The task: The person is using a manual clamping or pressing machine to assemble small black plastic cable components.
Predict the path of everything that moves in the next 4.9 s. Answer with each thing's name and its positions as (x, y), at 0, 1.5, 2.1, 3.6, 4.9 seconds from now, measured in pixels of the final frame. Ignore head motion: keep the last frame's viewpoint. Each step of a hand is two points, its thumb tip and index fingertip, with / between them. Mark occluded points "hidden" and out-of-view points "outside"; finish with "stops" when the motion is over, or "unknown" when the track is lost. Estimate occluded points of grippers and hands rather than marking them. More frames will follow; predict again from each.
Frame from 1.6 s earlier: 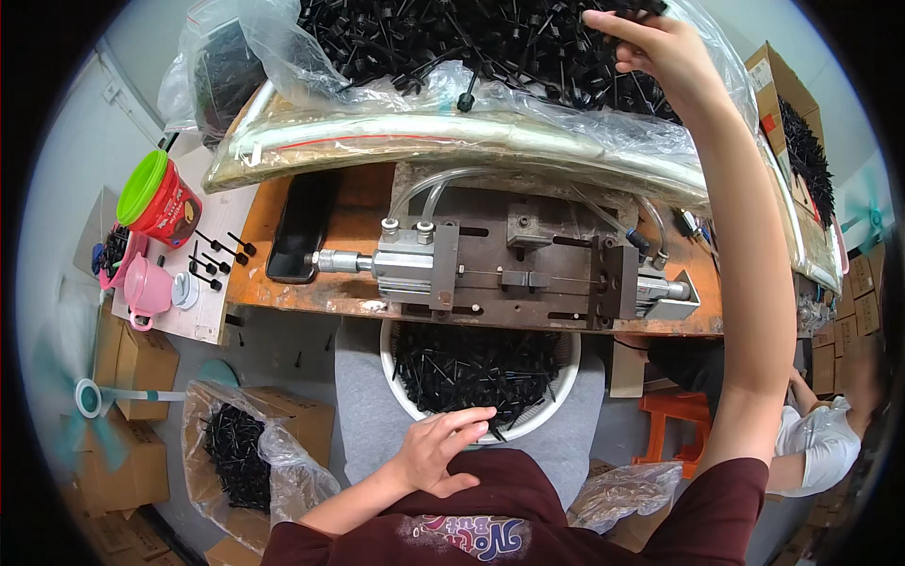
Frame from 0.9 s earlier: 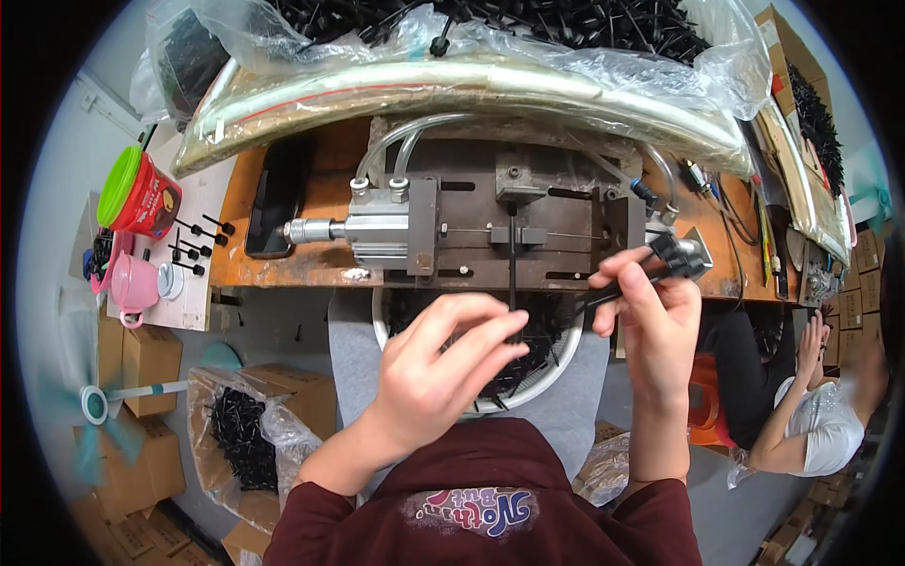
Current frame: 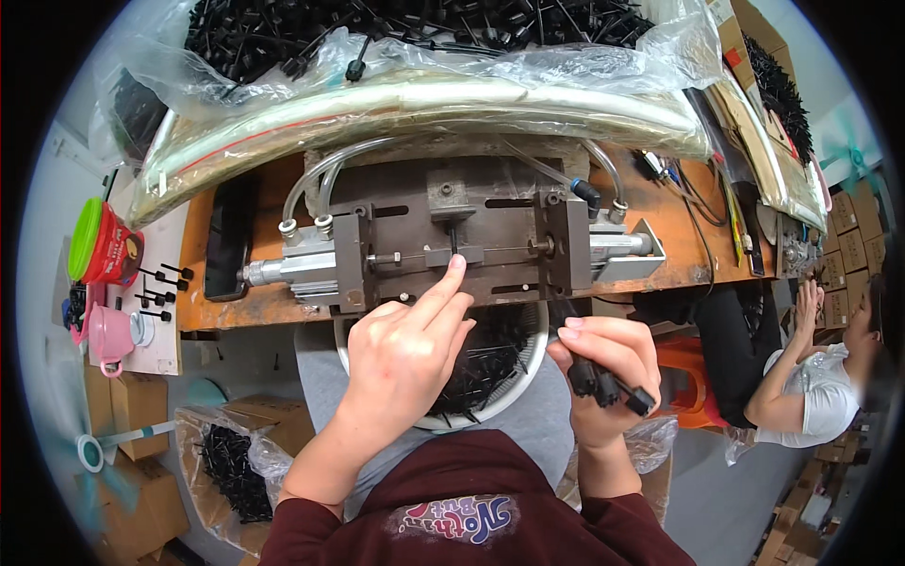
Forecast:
bunch of black plastic stems: (594, 368) (579, 374) (528, 379) (462, 278) hidden
black plastic stem with cap: hidden (457, 246) (455, 275) hidden hidden
left hand: (464, 331)/(461, 302) (465, 327)/(464, 306) (518, 422)/(517, 385) (456, 427)/(456, 408) (415, 57)/(401, 42)
right hand: (545, 346)/(562, 332) (545, 353)/(557, 345) (515, 383)/(513, 352) (473, 321)/(472, 306) (608, 96)/(593, 84)

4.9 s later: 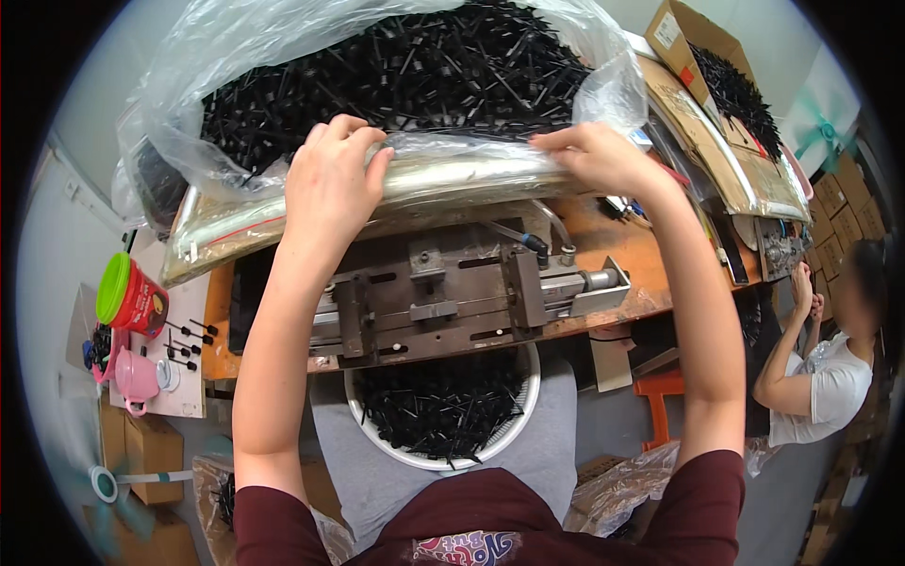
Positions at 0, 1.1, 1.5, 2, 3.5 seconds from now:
bunch of black plastic stems: hidden (516, 62) (611, 38) (577, 247) (507, 348)
black plastic stem with cap: hidden (435, 319) (440, 316) (444, 301) hidden
left hand: (388, 148)/(378, 134) (445, 397)/(440, 369) (451, 387)/(446, 368) (449, 370)/(446, 351) (480, 419)/(471, 372)
right hand: (556, 152)/(544, 142) (472, 83)/(479, 80) (594, 42)/(582, 38) (600, 220)/(591, 204) (527, 331)/(509, 343)

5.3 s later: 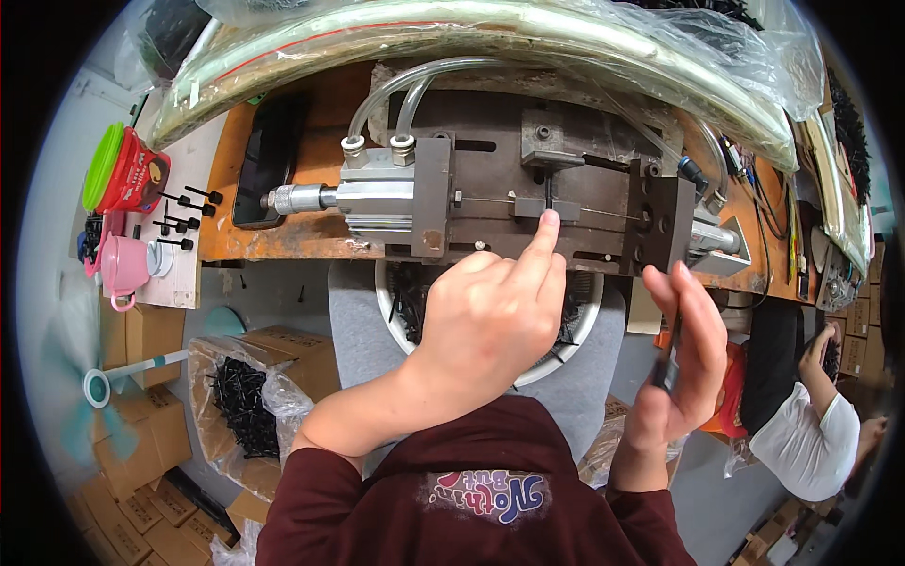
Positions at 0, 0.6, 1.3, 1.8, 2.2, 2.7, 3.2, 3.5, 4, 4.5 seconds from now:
bunch of black plastic stems: (670, 347) (579, 242) (542, 240) hidden hidden hidden hidden hidden hidden hidden
black plastic stem with cap: (549, 198) (544, 305) hidden hidden hidden hidden hidden hidden hidden hidden
white basket of black parts: (489, 308) (489, 308) (489, 308) (489, 308) (489, 308) (490, 304) (489, 293) (486, 295) (481, 291) (482, 287)
left hand: (538, 290)/(542, 263) (520, 383)/(529, 357) (450, 342)/(442, 311) (465, 356)/(465, 333) (436, 351)/(437, 337) (392, 304)/(372, 273) (354, 263)/(361, 275) (348, 264)/(354, 265) (349, 223)/(349, 219) (348, 231)/(347, 224)
right hand: (645, 411)/(689, 292) (567, 308)/(577, 289) (582, 360)/(586, 342) unknown

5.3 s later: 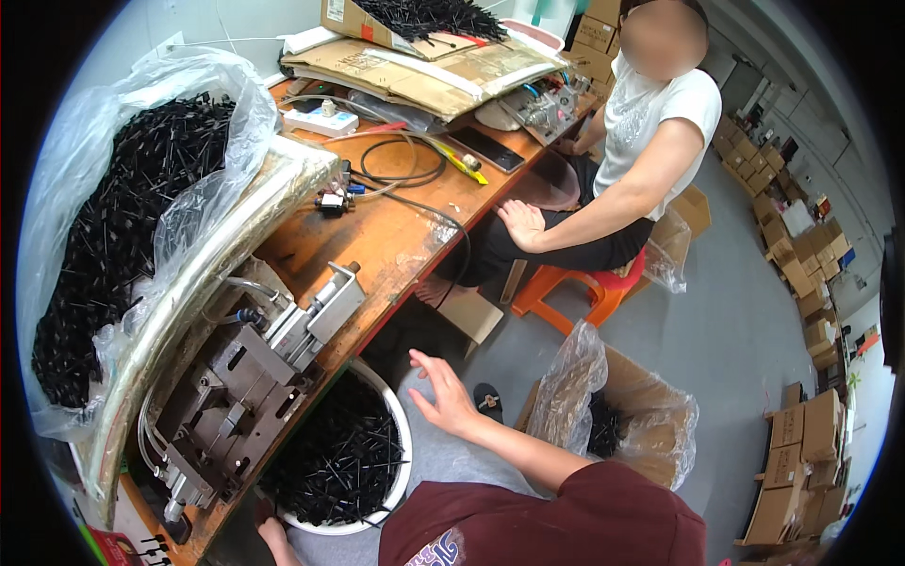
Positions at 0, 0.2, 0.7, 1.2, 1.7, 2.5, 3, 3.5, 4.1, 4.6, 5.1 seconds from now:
left hand: (265, 504)/(264, 497) (265, 501)/(264, 494) (272, 507)/(274, 499) (270, 512)/(267, 508) (276, 511)/(272, 503) (291, 524)/(265, 522) (336, 531)/(301, 521) (353, 523)/(318, 510) (349, 532)/(308, 517) (355, 535)/(314, 520) (359, 534)/(322, 524)
right hand: (413, 388)/(417, 348) (455, 263)/(486, 204) (428, 207)/(459, 129) (518, 177)/(570, 120) (409, 233)/(442, 111) (173, 278)/(163, 275) (124, 318)/(136, 276) (140, 328)/(135, 311) (131, 310)/(119, 301) (133, 323)/(127, 318) (145, 290)/(143, 287)

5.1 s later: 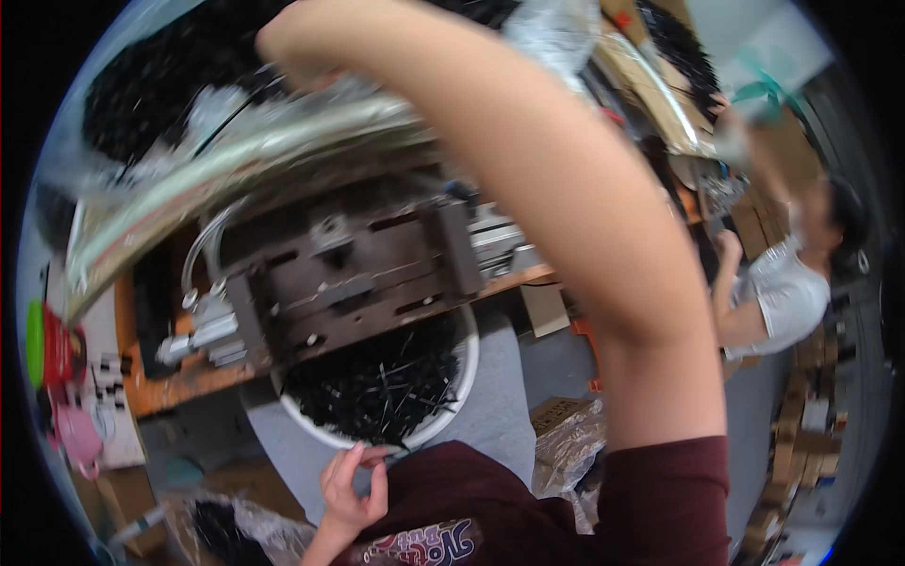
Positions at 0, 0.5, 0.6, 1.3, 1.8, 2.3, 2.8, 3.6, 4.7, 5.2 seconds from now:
bunch of black plastic stems: hidden hidden (310, 35) (400, 187) (492, 288) (523, 323) (481, 361) (452, 348) (481, 347) (453, 344)
black plastic stem with cap: hidden hidden hidden hidden (350, 314) (350, 280) (361, 303) hidden hidden hidden
black plastic stem with cap: hidden hidden hidden hidden hidden hidden hidden (420, 385) (355, 301) hidden
left hand: (379, 464)/(359, 440) (391, 468)/(376, 448) (390, 467)/(375, 448) (357, 353)/(311, 289) (378, 399)/(376, 370) (381, 351)/(377, 327) (438, 406)/(415, 358) (434, 425)/(415, 378) (423, 393)/(407, 357) (414, 414)/(425, 386)
right hand: (327, 79)/(320, 75) (342, 75)/(337, 59) (339, 52)/(342, 38) (385, 157)/(369, 162) (484, 276)/(475, 259) (503, 320)/(519, 298) (457, 362)/(450, 334) (432, 349)/(420, 331) (458, 360)/(474, 343) (436, 352)/(434, 337)

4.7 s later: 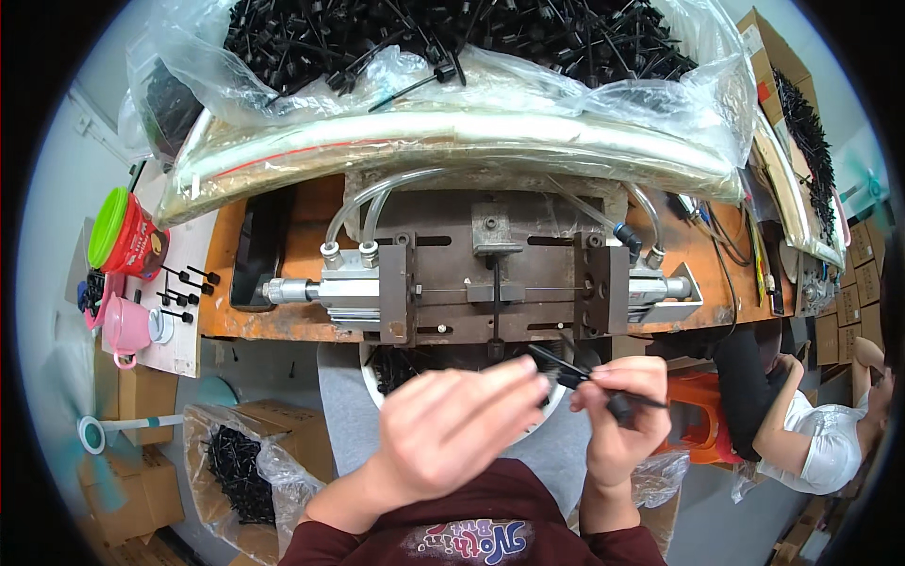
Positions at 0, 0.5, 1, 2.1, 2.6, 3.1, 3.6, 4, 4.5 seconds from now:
bunch of black plastic stems: (597, 385) (574, 375) (661, 346) (601, 342) (623, 356) (514, 337) (501, 311) hidden hidden
black plastic stem with cap: hidden hidden hidden (497, 313) (501, 281) (501, 381) hidden hidden hidden
left hand: (532, 414)/(537, 378) (517, 432)/(542, 409) (508, 405)/(505, 380) (489, 385)/(498, 358) (493, 366)/(499, 341) (480, 442)/(491, 421) (455, 423)/(459, 395) (379, 403)/(367, 378) (373, 382)/(350, 359)
right hand: (571, 391)/(593, 380) (556, 379)/(558, 364) (660, 361)/(671, 343) (582, 368)/(591, 352) (619, 425)/(652, 343) (517, 375)/(522, 352) (513, 351)/(512, 328) (524, 438)/(531, 427) (509, 413)/(515, 387)

